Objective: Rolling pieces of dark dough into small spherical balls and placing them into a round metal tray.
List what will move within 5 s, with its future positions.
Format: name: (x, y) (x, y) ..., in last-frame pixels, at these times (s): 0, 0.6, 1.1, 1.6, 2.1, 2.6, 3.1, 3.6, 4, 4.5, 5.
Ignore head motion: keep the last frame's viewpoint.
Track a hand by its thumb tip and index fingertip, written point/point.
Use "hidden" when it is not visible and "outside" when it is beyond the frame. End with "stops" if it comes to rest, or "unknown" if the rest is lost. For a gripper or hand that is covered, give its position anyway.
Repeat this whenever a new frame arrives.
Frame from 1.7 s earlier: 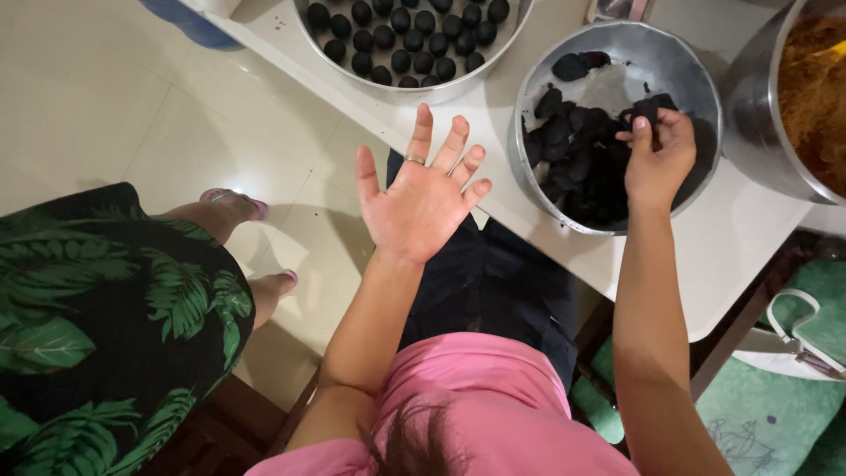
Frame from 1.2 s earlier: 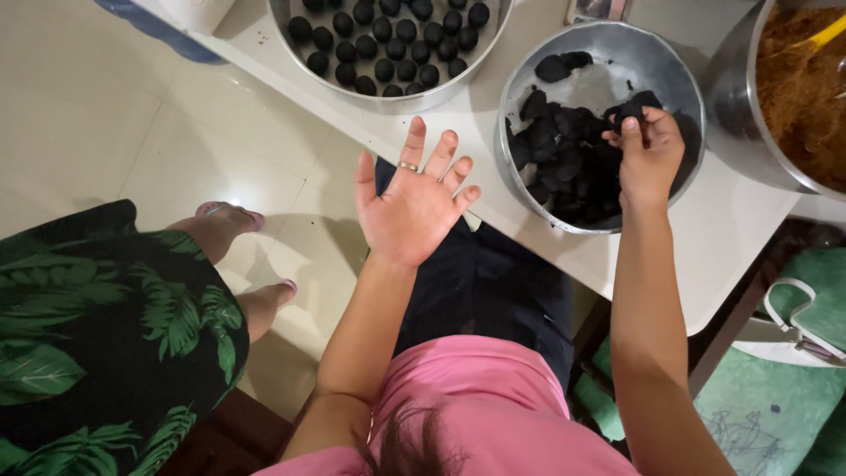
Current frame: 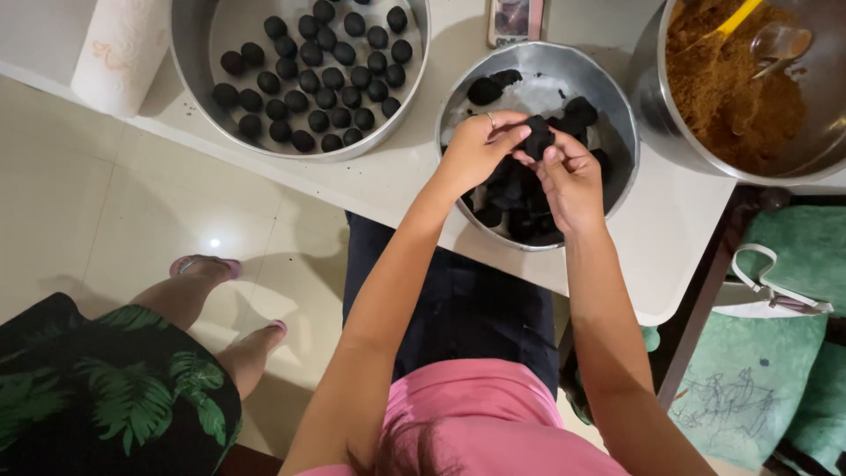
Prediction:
piece of dark dough: (535, 136) (530, 139) (527, 141) (533, 148) (526, 149) (519, 149) (512, 150) (520, 154) (530, 153) (512, 171) (507, 166)
left hand: (525, 131)/(528, 119) (530, 139)/(530, 125) (523, 139)/(520, 131) (527, 137)/(528, 132) (549, 191)/(548, 128) (536, 190)/(555, 135) (537, 168)/(531, 130) (517, 161)/(520, 140) (531, 189)/(533, 118) (536, 190)/(535, 151) (520, 173)/(515, 160)
right hand: (549, 147)/(537, 128) (545, 150)/(543, 127) (543, 152)/(538, 145) (548, 150)/(543, 145) (561, 136)/(544, 137) (555, 137)/(549, 141) (531, 151)/(529, 137) (549, 159)/(535, 147) (560, 141)/(532, 146) (550, 145)/(526, 167) (550, 135)/(523, 163)

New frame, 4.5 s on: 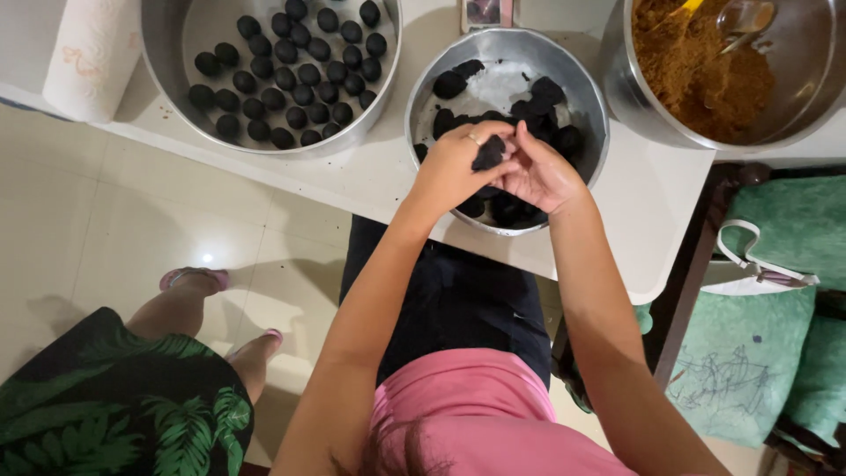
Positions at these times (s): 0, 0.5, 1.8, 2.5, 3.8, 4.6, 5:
left hand: (512, 168)/(508, 129) (496, 153)/(491, 141) (571, 179)/(558, 97) (566, 267)/(609, 182) (646, 225)/(621, 117) (592, 240)/(627, 166) (577, 292)/(627, 205)
right hand: (525, 125)/(504, 148) (525, 116)/(500, 144) (544, 123)/(487, 92) (516, 144)/(400, 143) (552, 160)/(479, 114) (582, 145)/(497, 103) (558, 161)/(470, 129)

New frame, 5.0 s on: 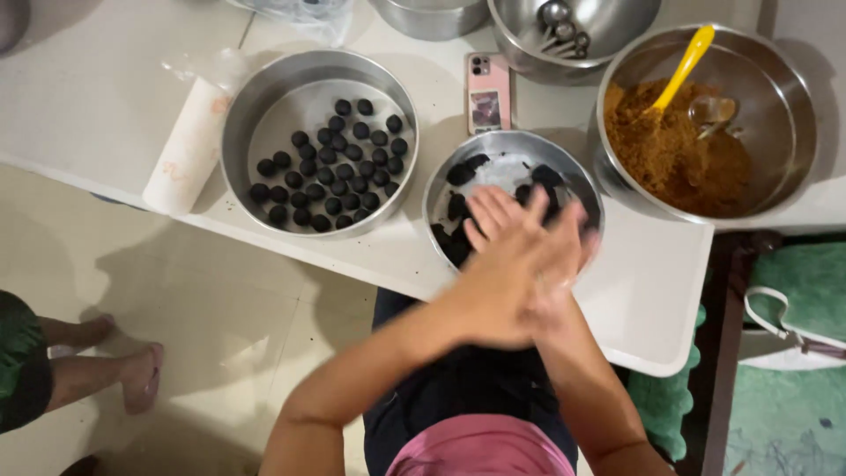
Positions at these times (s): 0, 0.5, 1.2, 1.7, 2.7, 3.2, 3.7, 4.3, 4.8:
left hand: (573, 329)/(601, 246) (609, 323)/(635, 231) (596, 311)/(602, 237) (513, 248)/(518, 197) (565, 301)/(578, 228) (598, 344)/(649, 272) (597, 309)/(626, 239) (604, 318)/(653, 232) (643, 271)/(606, 182)
right hand: (549, 219)/(474, 197) (576, 236)/(507, 202) (557, 245)/(484, 209) (514, 216)/(459, 197) (534, 239)/(465, 219) (551, 224)/(462, 222) (546, 204)/(473, 205) (535, 215)/(455, 216) (578, 215)/(480, 209)

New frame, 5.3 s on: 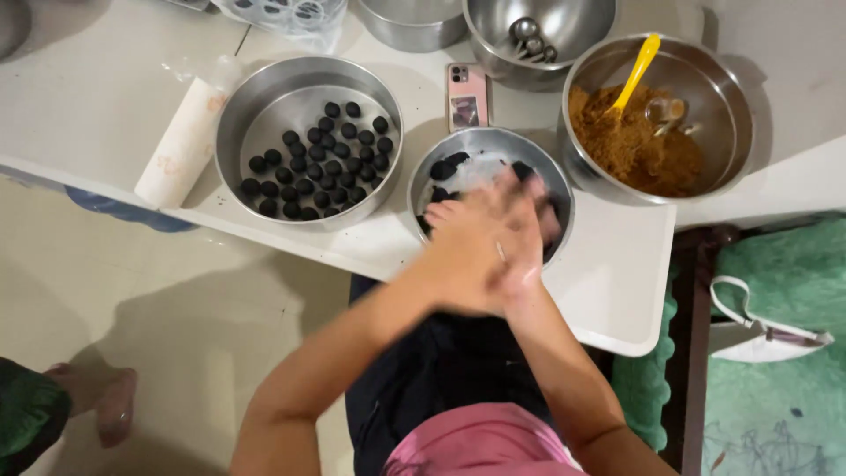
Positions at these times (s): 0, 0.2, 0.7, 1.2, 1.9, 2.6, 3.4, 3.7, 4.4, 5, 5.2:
piece of dark dough: hidden hidden hidden hidden hidden hidden hidden (385, 193) (252, 129) (245, 136) (245, 136)
left hand: (521, 305)/(540, 231) (552, 299)/(580, 198) (566, 356)/(616, 270) (554, 311)/(585, 212) (514, 295)/(532, 209) (544, 309)/(556, 220) (461, 263)/(496, 252) (381, 204)/(391, 181) (250, 136)/(244, 113) (222, 142)/(222, 129) (235, 175)/(222, 153)
right hand: (532, 232)/(476, 186) (468, 227)/(409, 223) (526, 197)/(429, 205) (513, 221)/(421, 226) (500, 245)/(453, 198) (484, 209)/(397, 221) (497, 200)/(420, 201) (547, 206)/(483, 196) (596, 184)/(547, 179) (587, 178)/(535, 173) (585, 182)/(544, 178)

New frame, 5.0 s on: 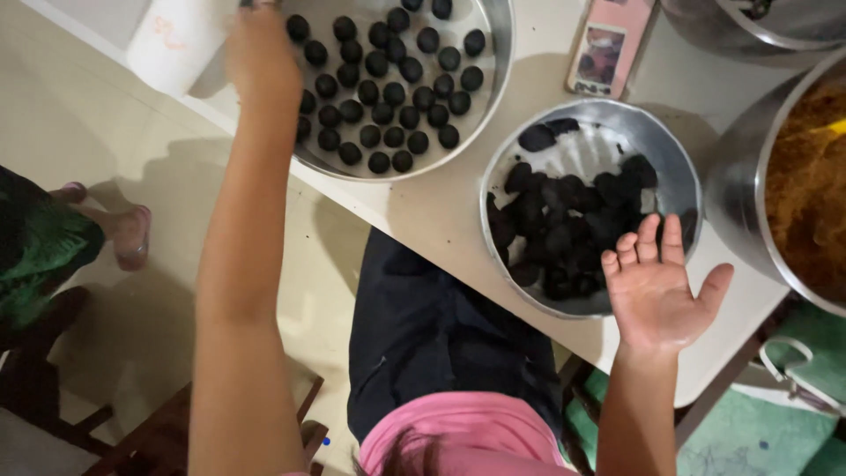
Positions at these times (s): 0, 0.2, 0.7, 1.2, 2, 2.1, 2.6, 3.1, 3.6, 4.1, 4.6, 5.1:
piece of dark dough: hidden hidden (557, 212) (555, 213) (561, 219) (562, 217) (636, 253) (621, 299) (601, 362) (616, 418) (613, 419) (599, 390)
left hand: (268, 38)/(270, 17) (277, 122)/(263, 90) (280, 284)/(267, 269) (276, 330)/(291, 306) (310, 332)/(331, 307) (312, 332)/(333, 308) (332, 299)/(357, 280) (398, 311)/(425, 302) (520, 303)/(537, 263) (477, 323)/(504, 292) (465, 324)/(496, 295) (484, 323)/(510, 292)
right hand: (737, 263)/(670, 231) (731, 265)/(677, 238) (551, 225)/(563, 193) (544, 227)/(559, 201) (549, 236)/(560, 203) (550, 236)/(562, 210) (701, 216)/(649, 232) (674, 264)/(649, 325) (672, 340)/(623, 332) (601, 420)/(651, 374) (624, 446)/(660, 389) (620, 389)/(629, 357)

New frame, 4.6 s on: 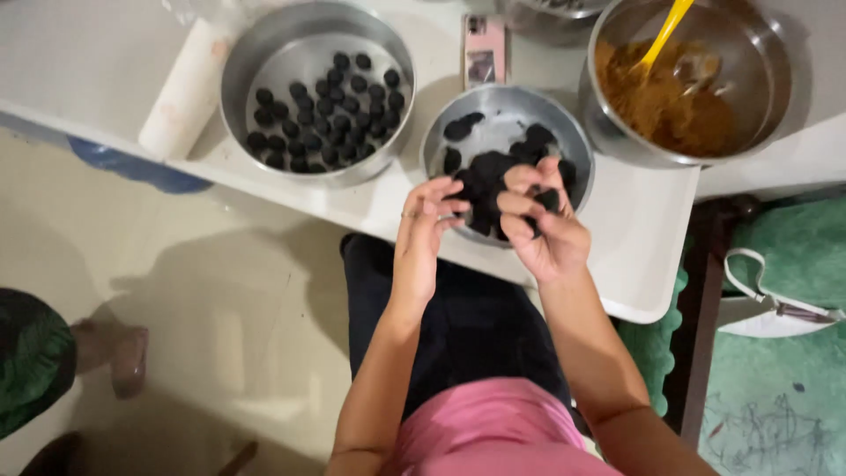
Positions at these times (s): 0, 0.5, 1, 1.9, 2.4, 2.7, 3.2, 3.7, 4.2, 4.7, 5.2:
left hand: (426, 200)/(445, 181) (441, 202)/(457, 184) (573, 201)/(578, 122) (581, 268)/(603, 184) (581, 236)/(620, 158) (569, 222)/(595, 147) (623, 220)/(663, 136) (615, 251)/(649, 171) (592, 228)/(630, 145) (621, 256)/(663, 154) (592, 301)/(640, 214)
right hand: (557, 222)/(558, 166) (549, 205)/(545, 179) (552, 168)/(487, 151) (561, 171)/(491, 155) (569, 183)/(520, 148) (554, 166)/(501, 139) (563, 167)/(492, 149) (596, 175)/(552, 133) (605, 160)/(556, 111) (560, 173)/(482, 166) (554, 168)/(505, 149)

